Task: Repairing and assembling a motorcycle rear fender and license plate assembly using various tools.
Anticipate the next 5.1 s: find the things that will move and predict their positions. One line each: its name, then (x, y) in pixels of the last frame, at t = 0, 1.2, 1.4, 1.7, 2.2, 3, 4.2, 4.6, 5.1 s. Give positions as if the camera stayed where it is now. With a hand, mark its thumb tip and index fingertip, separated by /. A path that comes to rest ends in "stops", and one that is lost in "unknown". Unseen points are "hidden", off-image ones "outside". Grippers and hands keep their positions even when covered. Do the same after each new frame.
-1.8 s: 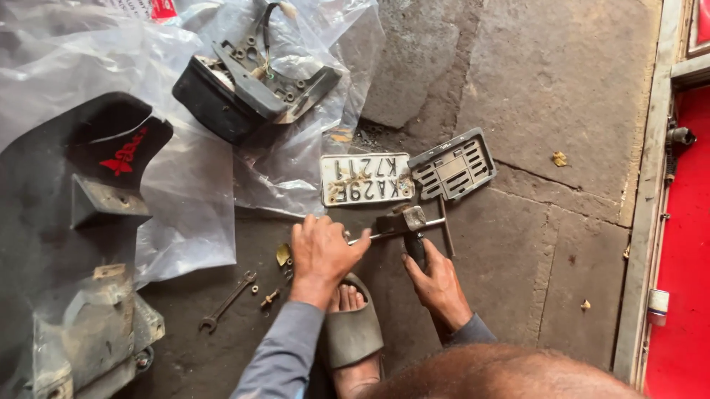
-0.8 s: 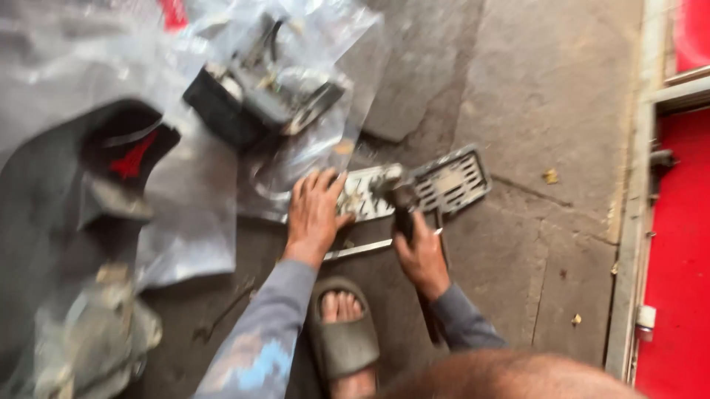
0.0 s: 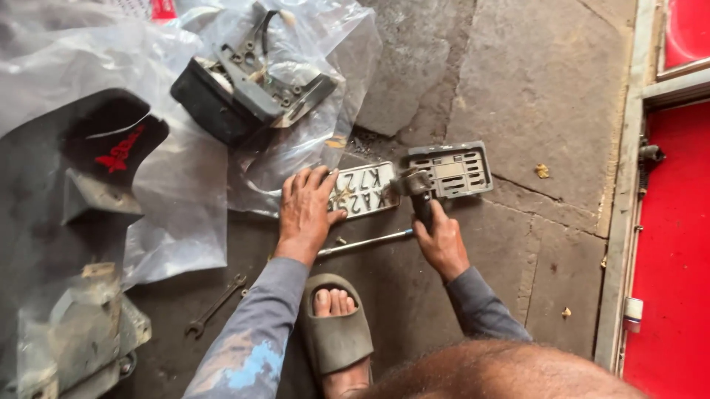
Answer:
white license plate: (355, 192) (363, 185) (364, 181) (364, 186) (364, 188) (347, 190) (353, 187) (353, 187) (357, 175)
hammer with dark handle: (423, 211) (434, 202) (436, 195) (427, 196) (418, 188) (400, 184) (349, 217) (345, 215) (357, 212)
left hand: (345, 213)/(336, 168) (346, 212)/(338, 167) (345, 213)/(338, 168) (346, 211)/(338, 168) (344, 213)/(337, 169) (331, 203)/(315, 167) (308, 214)/(295, 168) (305, 217)/(293, 169) (315, 213)/(296, 159)
right hand: (415, 217)/(424, 203) (422, 211)/(433, 188) (417, 202)/(427, 184) (416, 200)/(427, 178) (408, 195)/(419, 175) (392, 194)/(401, 175) (343, 230)/(353, 202) (344, 226)/(354, 195) (352, 224)/(360, 197)

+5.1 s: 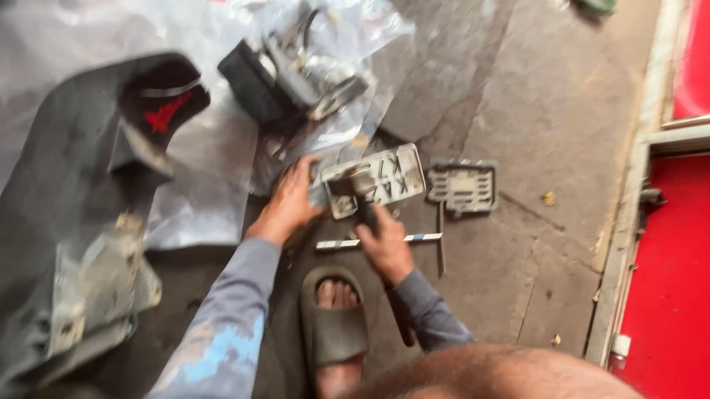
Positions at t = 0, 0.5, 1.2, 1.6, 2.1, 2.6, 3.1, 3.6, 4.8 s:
white license plate: (374, 181) (372, 180) (362, 192) (355, 192) (359, 194) (363, 182) (356, 181) (344, 196) (358, 188)
hammer with dark handle: (368, 216) (442, 237) (440, 236) (418, 217) (419, 198) (416, 175) (414, 178) (409, 210) (390, 231)
left hand: (328, 212)/(317, 159) (360, 213)/(363, 175) (340, 186)/(337, 167) (360, 213)/(354, 167) (356, 218)/(351, 171) (356, 217)/(353, 169) (348, 217)/(343, 169) (345, 221)/(337, 165) (335, 228)/(328, 163)
right hand: (363, 227)/(373, 202) (425, 243)/(428, 239) (425, 240)/(431, 231) (406, 225)/(413, 205) (407, 206)/(416, 185) (401, 187)/(412, 168) (401, 196)/(411, 172) (406, 219)/(414, 201) (383, 249)/(396, 222)

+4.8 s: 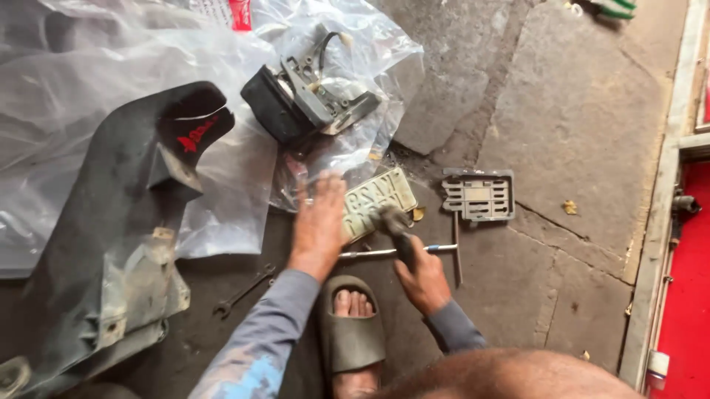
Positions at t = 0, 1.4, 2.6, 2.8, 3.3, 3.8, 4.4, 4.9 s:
white license plate: (373, 205) (437, 94) (332, 107) (375, 130) (259, 242) (297, 239) (315, 204) (333, 222)
hammer with dark handle: (404, 246) hidden hidden (416, 338) hidden hidden hidden hidden
left hand: (351, 243)/(343, 181) (322, 12)/outside (319, 24)/(339, 14) (225, 43)/outside outside outside unknown
right hand: (399, 265)/(411, 237) (471, 146)/(463, 122) (394, 168)/(370, 142) (381, 180)/(368, 163) (271, 245)/(255, 234) (301, 270)/(287, 262) (316, 234)/(297, 218) (327, 229)/(316, 226)

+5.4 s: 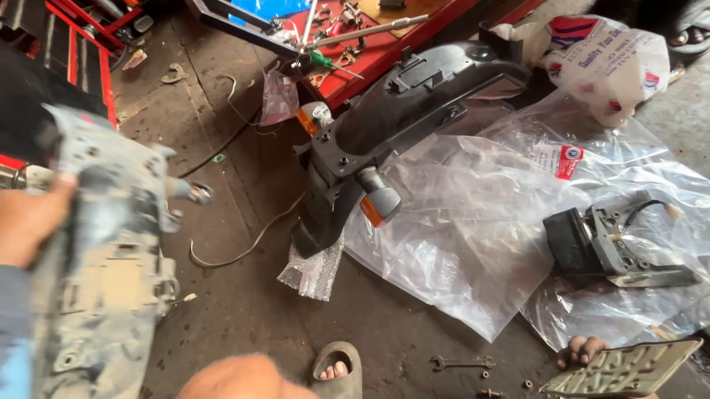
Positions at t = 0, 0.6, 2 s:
white license plate: (627, 369) outside outside
dusty old fender with red sticker: (102, 249) (192, 268) hidden
black fender with turn indicators: (383, 122) (383, 122) (446, 183)
left hand: (65, 183)/(36, 211) (171, 259)/(143, 275) (331, 172)/(334, 172)
right hand: (625, 369)/(580, 354) outside outside

